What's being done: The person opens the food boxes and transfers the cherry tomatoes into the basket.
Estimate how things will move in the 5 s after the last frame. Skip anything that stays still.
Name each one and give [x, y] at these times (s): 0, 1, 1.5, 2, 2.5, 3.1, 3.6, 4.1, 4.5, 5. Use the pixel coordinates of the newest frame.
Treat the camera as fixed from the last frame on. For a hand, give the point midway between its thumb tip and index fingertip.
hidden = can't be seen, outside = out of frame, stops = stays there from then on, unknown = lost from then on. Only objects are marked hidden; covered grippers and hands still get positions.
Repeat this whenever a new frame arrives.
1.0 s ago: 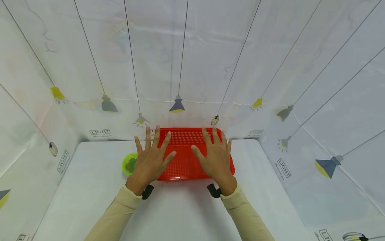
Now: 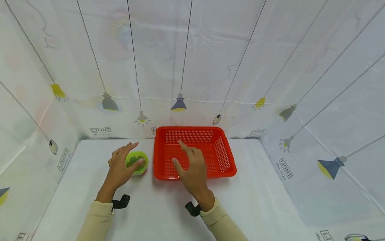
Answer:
clear plastic food box: [137, 165] [137, 165] [137, 165] [135, 164] [136, 163] [137, 166] [137, 170] [137, 174] [137, 177] [139, 183]
green plastic lid: [137, 163] [137, 163] [137, 163] [135, 160] [136, 159] [137, 163] [137, 167] [137, 171] [137, 175] [138, 180]
left hand: [147, 151] [133, 158] [133, 160] [134, 161] [136, 161] [137, 164] [137, 167] [136, 171] [136, 174] [138, 180]
right hand: [181, 149] [156, 163] [150, 169] [147, 171] [146, 172] [149, 171] [151, 169] [151, 171] [152, 175] [154, 180]

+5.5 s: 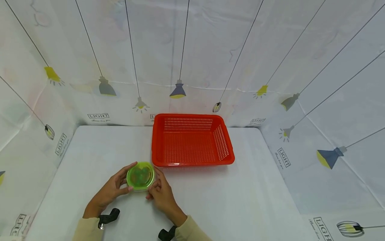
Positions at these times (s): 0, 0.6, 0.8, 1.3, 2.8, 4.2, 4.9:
clear plastic food box: [141, 178] [153, 184] stops
green plastic lid: [140, 176] [152, 182] stops
red plastic basket: [191, 140] [191, 140] [191, 140] [191, 140] [185, 133] [184, 129] [184, 129]
left hand: [141, 174] [152, 179] [152, 178] [152, 161] [155, 145] [150, 143] [143, 167]
right hand: [157, 175] [168, 182] [174, 180] [216, 167] [224, 149] [224, 145] [198, 163]

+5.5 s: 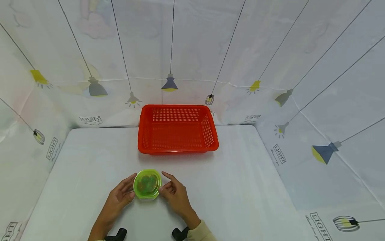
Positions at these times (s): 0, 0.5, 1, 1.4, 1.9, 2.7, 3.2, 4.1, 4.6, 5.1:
clear plastic food box: [148, 186] [150, 182] [154, 173] stops
green plastic lid: [147, 184] [150, 180] [154, 171] [156, 170] [155, 170] [157, 170] [175, 168] [185, 169] stops
left hand: [141, 182] [145, 178] [150, 171] stops
right hand: [166, 179] [167, 177] [171, 169] [173, 168] [169, 173] [170, 175] [186, 176] [196, 176] [189, 171] [163, 168]

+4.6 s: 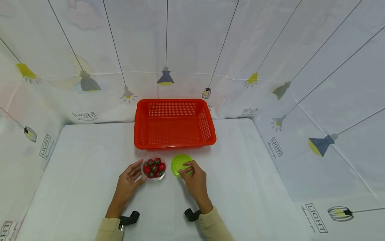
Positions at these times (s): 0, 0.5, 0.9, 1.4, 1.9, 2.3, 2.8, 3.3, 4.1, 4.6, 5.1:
red cherry tomato: [155, 168] [155, 168] [155, 167] [155, 167] [155, 165] [153, 160] [158, 144] [156, 128] [152, 126] [152, 129] [150, 132]
right hand: [186, 167] [160, 164] [158, 166] [158, 167] [159, 166] [162, 158] [167, 142] [165, 126] [161, 122] [160, 125] [159, 127]

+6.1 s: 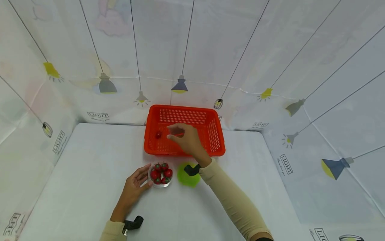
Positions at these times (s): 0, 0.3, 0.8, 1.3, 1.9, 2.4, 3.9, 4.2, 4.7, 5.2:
red cherry tomato: [165, 167] [165, 167] [165, 167] [165, 167] [165, 167] [165, 167] [168, 132] [165, 130] [164, 132] [165, 135]
right hand: [172, 132] [172, 146] [173, 161] [170, 165] [167, 166] [169, 166] [174, 132] [171, 129] [171, 131] [171, 134]

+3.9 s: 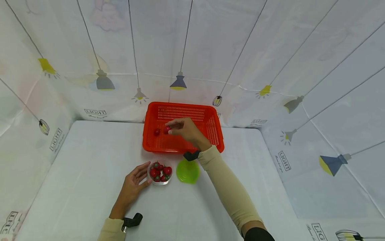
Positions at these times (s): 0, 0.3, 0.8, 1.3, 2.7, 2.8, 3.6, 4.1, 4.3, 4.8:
right hand: [172, 129] [170, 127] [170, 129] [170, 132] [168, 124] [169, 127] [174, 157] [167, 163] [165, 164] [161, 166]

